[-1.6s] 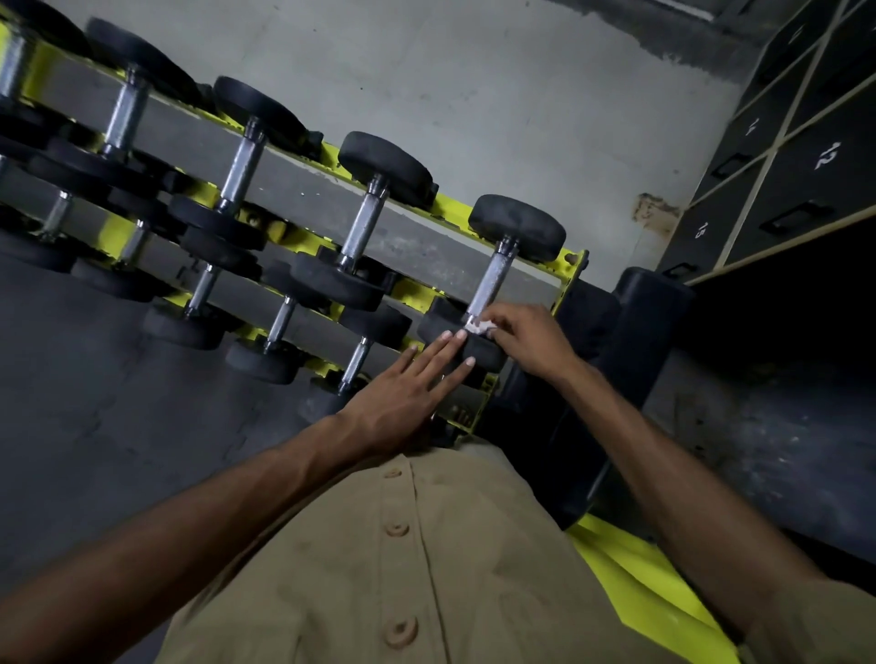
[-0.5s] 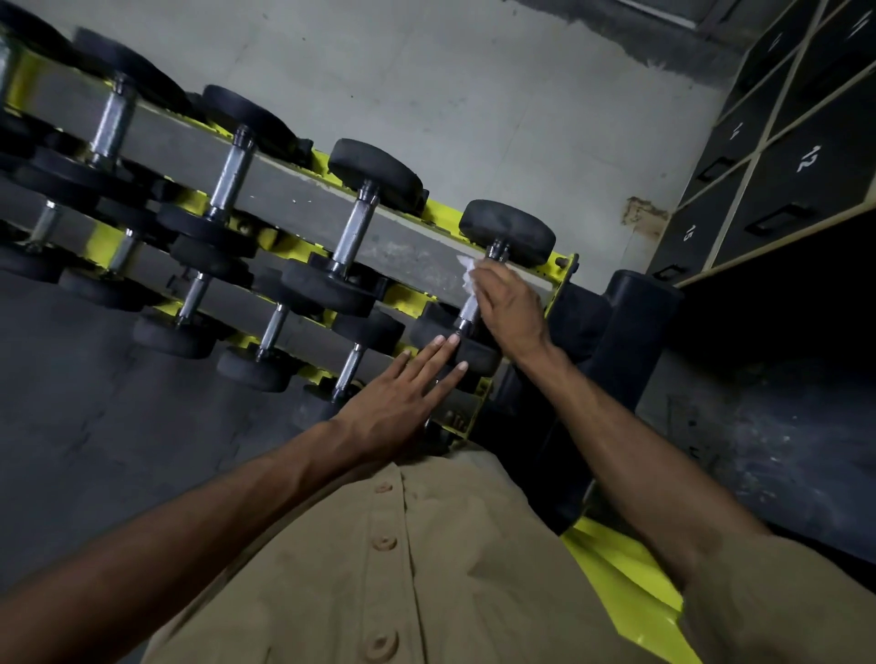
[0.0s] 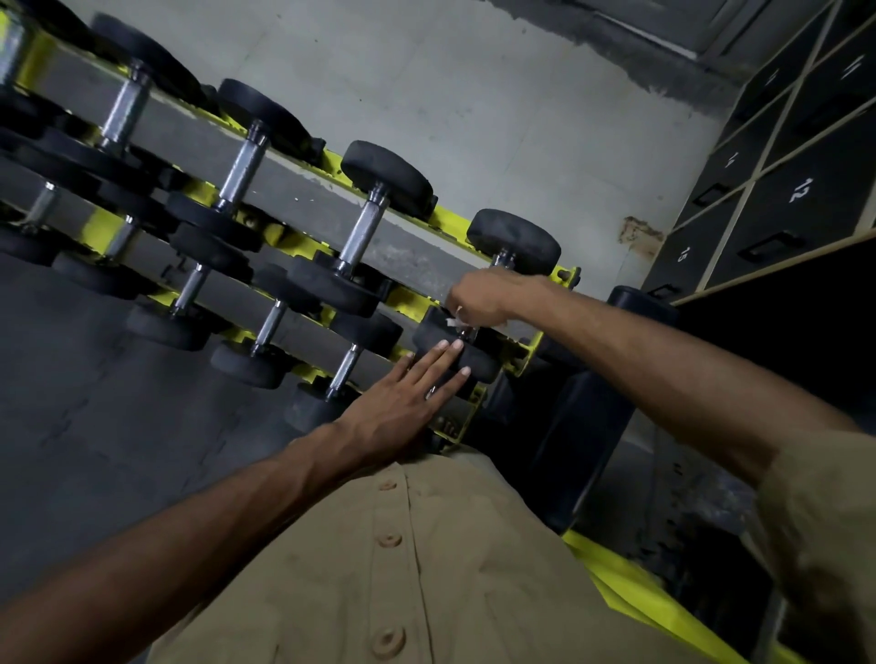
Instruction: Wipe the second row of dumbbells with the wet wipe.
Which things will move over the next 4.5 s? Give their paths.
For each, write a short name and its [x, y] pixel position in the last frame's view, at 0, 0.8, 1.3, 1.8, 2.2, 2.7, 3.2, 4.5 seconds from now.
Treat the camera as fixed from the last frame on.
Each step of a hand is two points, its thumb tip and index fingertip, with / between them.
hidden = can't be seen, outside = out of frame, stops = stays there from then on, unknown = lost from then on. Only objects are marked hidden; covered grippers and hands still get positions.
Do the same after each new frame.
white wet wipe: [456, 323] [508, 286] [485, 255] [482, 267] [488, 283] [510, 282] hidden [452, 332]
left hand: [414, 404]/[461, 359] [422, 397]/[466, 353] [422, 407]/[468, 355] [420, 404]/[467, 354] [421, 404]/[470, 351] [437, 420]/[468, 352] stops
right hand: [467, 312]/[473, 315] [501, 287]/[505, 285] [512, 272]/[489, 261] [492, 274]/[492, 265] [504, 286]/[496, 276] [506, 284]/[506, 286] [498, 295]/[488, 281] [467, 326]/[459, 333]

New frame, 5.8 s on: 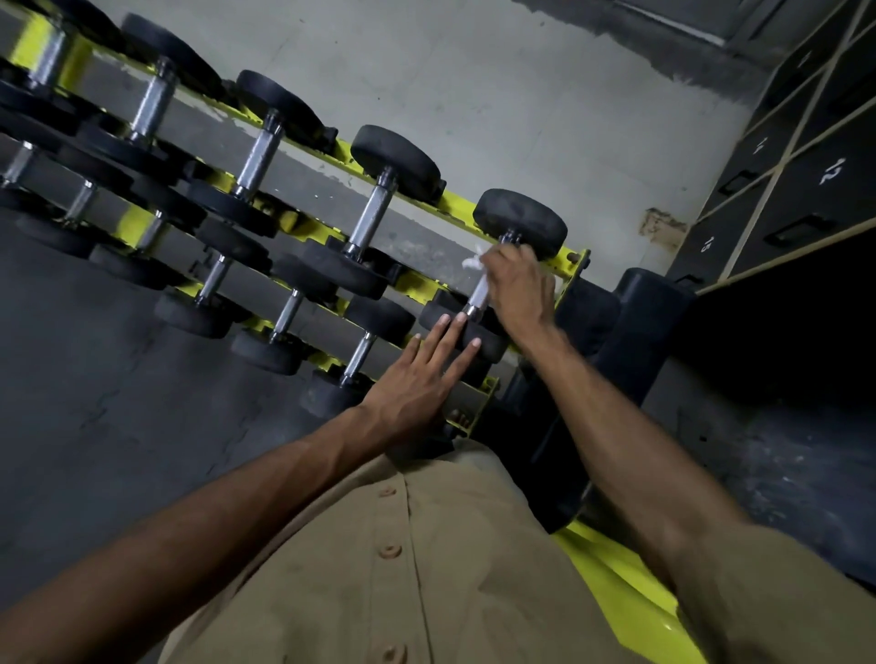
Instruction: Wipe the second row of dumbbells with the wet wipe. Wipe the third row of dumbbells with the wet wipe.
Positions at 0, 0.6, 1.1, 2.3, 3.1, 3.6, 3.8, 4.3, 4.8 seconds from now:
white wet wipe: [474, 260] [369, 263] [240, 267] outside outside outside outside outside outside
left hand: [437, 395]/[470, 331] [438, 400]/[462, 333] [218, 291]/[209, 249] outside outside outside outside outside outside
right hand: [494, 271]/[484, 264] [467, 301]/[463, 302] [259, 266]/[246, 255] outside outside outside outside outside outside

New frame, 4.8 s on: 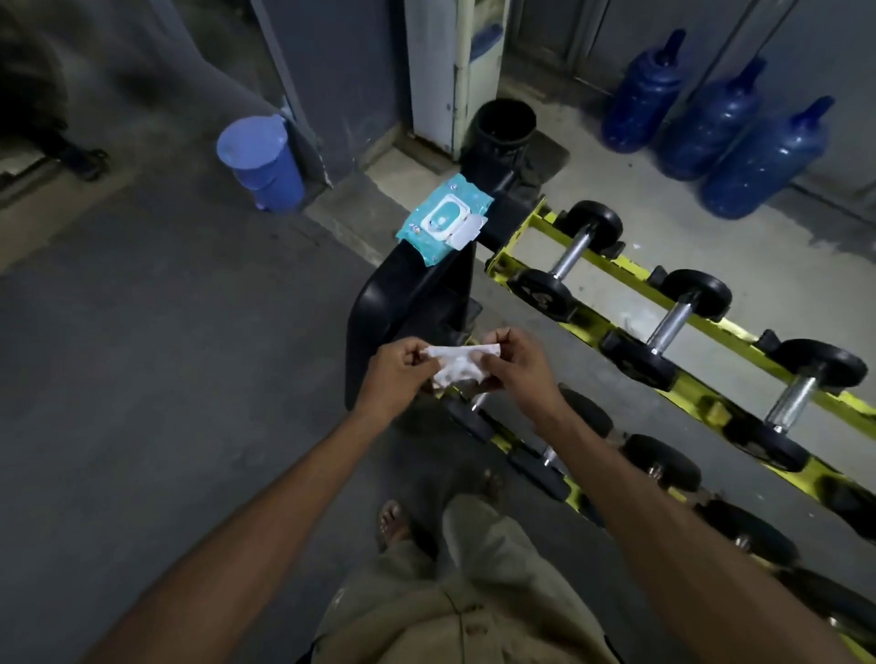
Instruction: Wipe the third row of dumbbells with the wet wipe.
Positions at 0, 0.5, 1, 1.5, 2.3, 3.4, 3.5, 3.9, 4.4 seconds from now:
white wet wipe: [460, 364] [486, 350] [496, 370] [480, 390] hidden [487, 403] [492, 394] [497, 391] [497, 389]
left hand: [440, 365]/[437, 362] [478, 360]/[482, 353] [470, 398]/[477, 386] [456, 447]/[473, 409] [449, 449]/[473, 409] [449, 458]/[471, 410] stops
right hand: [480, 356]/[488, 355] [490, 349]/[488, 347] [499, 369]/[503, 366] [491, 407]/[479, 394] [474, 398]/[472, 396] [482, 412]/[478, 404] [489, 404]/[487, 392] [500, 389]/[498, 378] [496, 387]/[494, 386]

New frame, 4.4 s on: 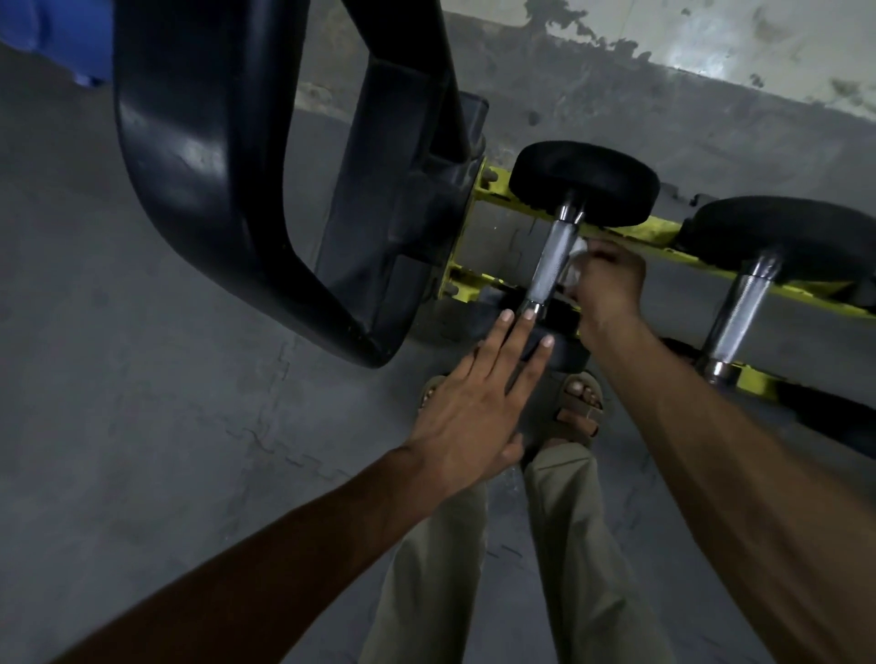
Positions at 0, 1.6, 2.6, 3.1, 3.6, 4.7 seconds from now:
white wet wipe: [575, 257] hidden [578, 229] [534, 253] hidden [542, 222]
right hand: [570, 253]/[567, 254] [533, 294]/[527, 280] [575, 233]/[581, 233] [570, 263]/[563, 252] [531, 299]/[530, 307] [573, 227]/[552, 213]

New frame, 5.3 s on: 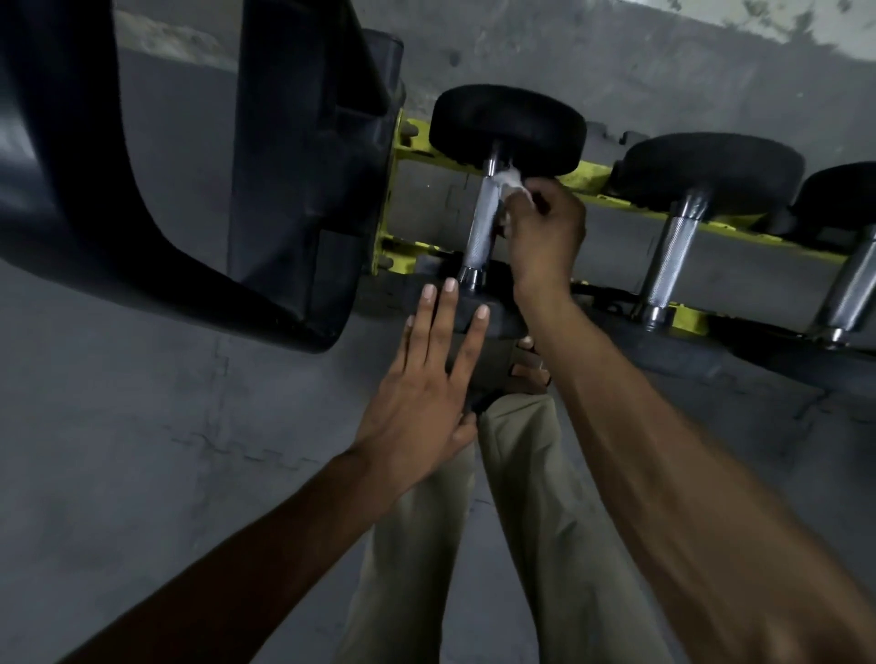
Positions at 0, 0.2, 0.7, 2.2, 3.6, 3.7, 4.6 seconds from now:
white wet wipe: [511, 185] [496, 194] hidden [517, 178] [483, 269] [486, 264] [469, 217]
left hand: [471, 406]/[471, 304] [472, 409]/[472, 305] [474, 417]/[471, 305] [470, 411]/[469, 306] [493, 403]/[469, 299] [503, 405]/[470, 300] [497, 408]/[470, 302]
right hand: [518, 195]/[509, 197] [515, 210]/[505, 190] [469, 272]/[461, 266] [512, 185]/[502, 193] [497, 279]/[498, 279] [496, 277]/[500, 280] [505, 226]/[476, 201]

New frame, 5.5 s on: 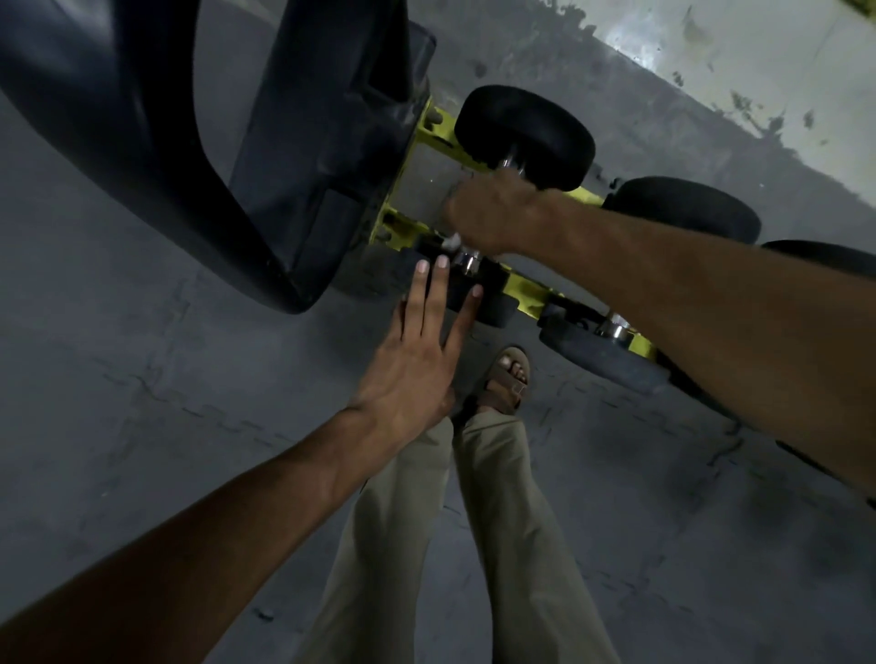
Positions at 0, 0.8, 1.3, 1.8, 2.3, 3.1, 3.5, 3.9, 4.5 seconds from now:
white wet wipe: [450, 242] [480, 191] [509, 179] [481, 195] [482, 187] [482, 175] [501, 189] hidden hidden
right hand: [476, 196]/[469, 193] [504, 214]/[490, 195] [516, 190]/[515, 188] [522, 211]/[496, 174] [473, 258]/[467, 257] [507, 189]/[493, 167] [505, 214]/[501, 196] [468, 240]/[469, 242] [479, 261]/[468, 259]

